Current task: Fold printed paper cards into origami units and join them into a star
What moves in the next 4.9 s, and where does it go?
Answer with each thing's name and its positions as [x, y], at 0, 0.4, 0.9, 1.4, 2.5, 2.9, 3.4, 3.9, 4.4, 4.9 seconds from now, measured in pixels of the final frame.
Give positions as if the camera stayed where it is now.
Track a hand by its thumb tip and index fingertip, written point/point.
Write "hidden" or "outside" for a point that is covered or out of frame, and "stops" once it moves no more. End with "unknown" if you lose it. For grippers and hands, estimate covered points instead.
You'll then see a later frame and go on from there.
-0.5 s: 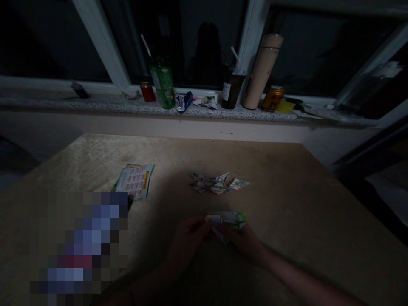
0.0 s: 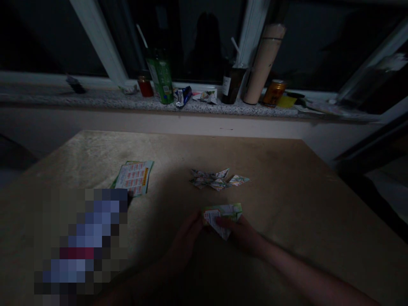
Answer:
folded printed paper card: [223, 218] [224, 220] [223, 223] [223, 224] [220, 220] [216, 216] [215, 215] [217, 218] stops
left hand: [203, 218]/[204, 211] [208, 220]/[215, 217] [208, 218]/[211, 225] [210, 218]/[212, 226] [206, 212]/[209, 225] [202, 208]/[203, 223] [207, 209]/[206, 226] [219, 215]/[222, 220] [217, 220]/[220, 220] [211, 211]/[213, 222]
right hand: [216, 219]/[210, 218] [216, 219]/[210, 219] [215, 224]/[209, 222] [215, 224]/[209, 225] [219, 229]/[211, 220] [225, 210]/[224, 217] [225, 210]/[224, 220] [223, 216]/[219, 217] [222, 218]/[219, 223] [223, 218]/[213, 213]

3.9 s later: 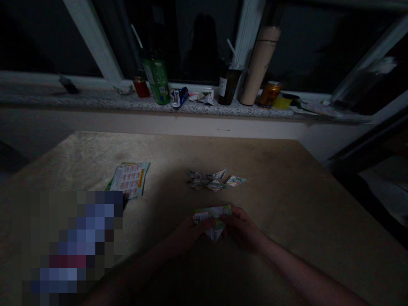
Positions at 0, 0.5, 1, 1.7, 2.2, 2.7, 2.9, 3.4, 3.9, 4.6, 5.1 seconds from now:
folded printed paper card: [214, 220] [213, 223] [213, 222] [214, 219] [215, 223] [215, 224] [216, 218] [218, 210] [214, 214] [215, 219] [216, 223]
left hand: [215, 217]/[218, 221] [214, 221]/[217, 222] [208, 213]/[210, 224] [204, 208]/[204, 228] [203, 215]/[204, 226] [206, 211]/[207, 221] [205, 209]/[207, 221] [206, 210]/[211, 216] [209, 208]/[209, 220] [209, 211]/[212, 216] [211, 214]/[213, 216]
right hand: [220, 217]/[216, 219] [219, 219]/[216, 225] [220, 219]/[210, 214] [222, 215]/[212, 209] [223, 219]/[212, 218] [224, 221]/[211, 218] [226, 217]/[218, 202] [229, 205]/[228, 217] [225, 205]/[225, 221] [221, 212]/[220, 218] [218, 216]/[218, 224]

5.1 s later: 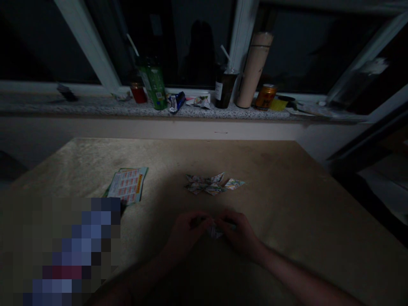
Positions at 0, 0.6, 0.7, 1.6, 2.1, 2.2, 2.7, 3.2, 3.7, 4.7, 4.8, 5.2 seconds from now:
folded printed paper card: [215, 228] [215, 221] [215, 221] [214, 219] [214, 217] [213, 217] [212, 216] [212, 214] [210, 213] [208, 208] stops
left hand: [210, 219]/[212, 221] [210, 219]/[212, 219] [209, 219]/[211, 221] [202, 212]/[204, 216] [203, 213]/[207, 215] [203, 213]/[206, 215] [200, 211]/[204, 212] [197, 208]/[204, 208] [195, 206]/[202, 206] [199, 208]/[207, 217] [203, 210]/[208, 223] [205, 212]/[206, 222]
right hand: [217, 221]/[217, 229] [217, 217]/[216, 219] [216, 216]/[216, 220] [216, 214]/[214, 216] [218, 213]/[216, 214] [219, 212]/[217, 214] [223, 209]/[222, 214] [225, 206]/[219, 211] [224, 207]/[222, 212] [225, 221]/[223, 215] [225, 221]/[222, 214] [220, 215]/[221, 218]

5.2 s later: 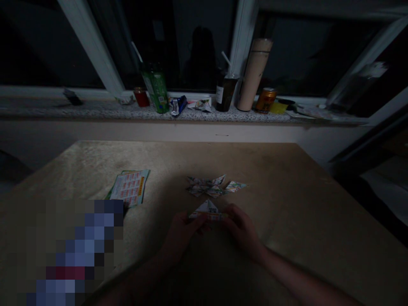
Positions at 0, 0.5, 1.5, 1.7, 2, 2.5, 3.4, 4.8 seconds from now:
folded printed paper card: [208, 212] [211, 212] [213, 218] [215, 215] [212, 219] [208, 216] [207, 216] [213, 214]
left hand: [206, 214]/[208, 225] [206, 211]/[212, 233] [215, 222]/[214, 232] [208, 214]/[205, 215] [214, 225]/[209, 239] [209, 218]/[208, 228] [208, 218]/[205, 227] [202, 215]/[207, 231]
right hand: [221, 218]/[223, 221] [223, 214]/[225, 235] [217, 221]/[215, 234] [219, 217]/[218, 230] [216, 223]/[213, 233] [224, 207]/[220, 231] [220, 213]/[216, 232] [223, 213]/[226, 234]

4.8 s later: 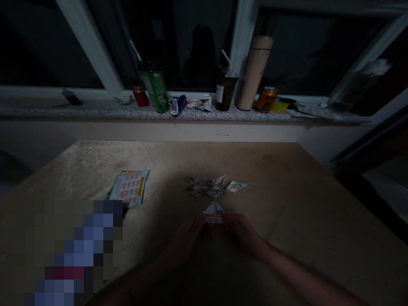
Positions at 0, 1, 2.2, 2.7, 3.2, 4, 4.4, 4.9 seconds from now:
folded printed paper card: [214, 214] [214, 213] [212, 212] [213, 213] [215, 212] [219, 226] [220, 230] [219, 233]
left hand: [203, 216]/[207, 231] [206, 213]/[213, 223] [204, 210]/[206, 218] [205, 212]/[207, 219] [207, 214]/[209, 224] [207, 215]/[204, 232] [205, 218]/[208, 229] [203, 215]/[207, 220]
right hand: [224, 214]/[227, 235] [224, 214]/[233, 230] [220, 218]/[226, 231] [218, 218]/[221, 219] [209, 214]/[204, 216] [211, 221]/[206, 214] [208, 222]/[203, 220] [206, 223]/[204, 219]

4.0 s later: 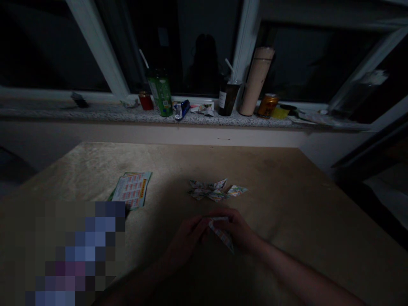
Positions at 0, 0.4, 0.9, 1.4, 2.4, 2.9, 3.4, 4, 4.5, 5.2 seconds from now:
folded printed paper card: [221, 229] [221, 234] [220, 237] [222, 235] [220, 236] [221, 235] [221, 236] [219, 232] [215, 223] [210, 215]
left hand: [209, 218]/[206, 235] [207, 221]/[209, 232] [204, 219]/[208, 224] [205, 224]/[210, 225] [207, 222]/[208, 230] [209, 222]/[209, 231] [208, 224]/[209, 232] [207, 222]/[208, 228] [198, 218]/[200, 215] [210, 224]/[210, 209]
right hand: [213, 225]/[208, 217] [210, 225]/[205, 223] [208, 226]/[205, 222] [208, 222]/[209, 219] [210, 222]/[211, 231] [211, 221]/[213, 229] [211, 223]/[213, 231] [211, 220]/[214, 230] [216, 213]/[214, 211] [214, 215]/[211, 208]

